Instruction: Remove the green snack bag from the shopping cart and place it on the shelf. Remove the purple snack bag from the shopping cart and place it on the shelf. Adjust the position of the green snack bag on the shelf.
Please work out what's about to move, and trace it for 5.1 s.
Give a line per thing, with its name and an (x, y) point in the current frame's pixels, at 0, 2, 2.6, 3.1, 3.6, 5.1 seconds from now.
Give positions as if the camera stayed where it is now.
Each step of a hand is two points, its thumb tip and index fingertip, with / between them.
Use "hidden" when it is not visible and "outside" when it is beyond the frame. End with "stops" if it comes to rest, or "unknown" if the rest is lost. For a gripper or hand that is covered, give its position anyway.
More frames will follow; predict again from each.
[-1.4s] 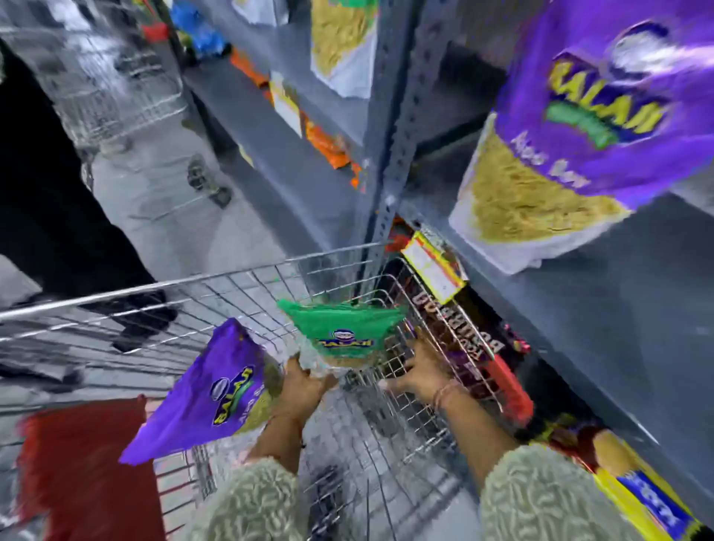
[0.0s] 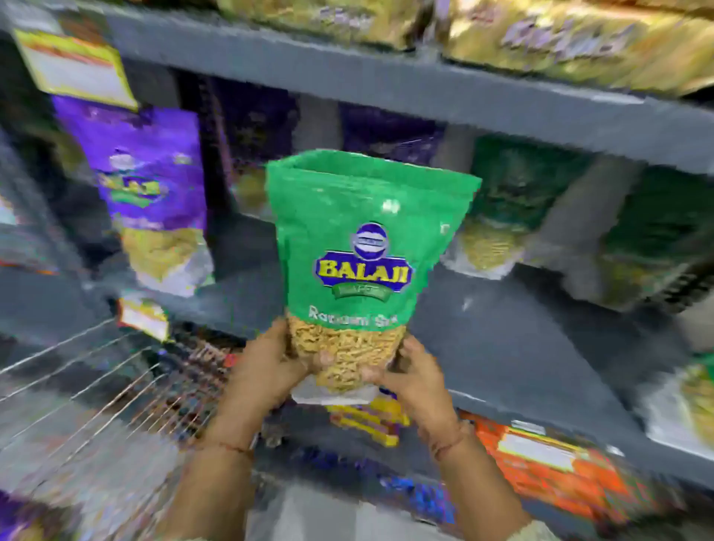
green Balaji Ratlami Sev bag: (359, 273) hidden hidden (529, 275) stops
purple Balaji Aloo Sev bag: (25, 522) outside outside (277, 239) (344, 213) (331, 243)
right hand: (359, 377)/(369, 339) (43, 514)/(29, 486) (66, 469)/(73, 425) (275, 342)/(308, 293) (330, 287)/(361, 255) (330, 332)/(348, 315)

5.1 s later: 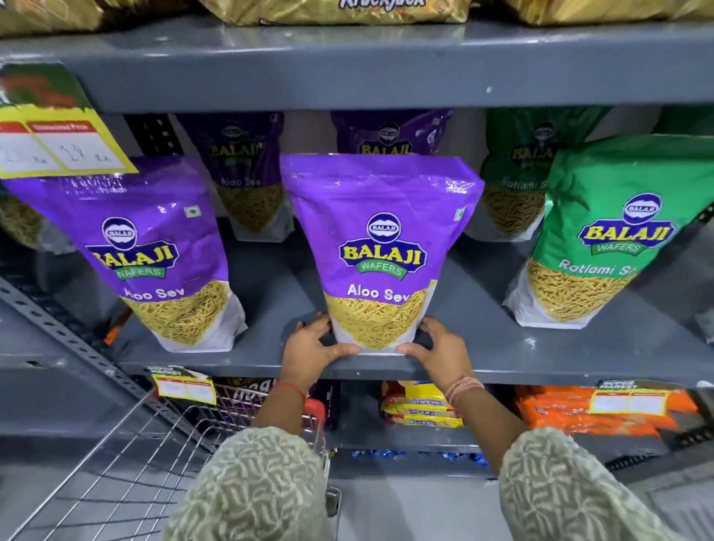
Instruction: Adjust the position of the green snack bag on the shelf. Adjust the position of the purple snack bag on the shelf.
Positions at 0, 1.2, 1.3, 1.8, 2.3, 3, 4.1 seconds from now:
green Balaji Ratlami Sev bag: (608, 236) (612, 264) (611, 264) (611, 265) (626, 266) stops
purple Balaji Aloo Sev bag: (380, 257) (365, 256) stops
left hand: (360, 347)/(343, 316) (534, 343)/(527, 308) (534, 343)/(515, 308) (539, 341)/(519, 308) (669, 405)/(618, 392) outside/(684, 316) (221, 349)/(139, 332)
right hand: (395, 347)/(405, 323) (581, 348)/(592, 311) (584, 347)/(595, 310) (587, 347)/(593, 312) outside outside (227, 347)/(253, 299)

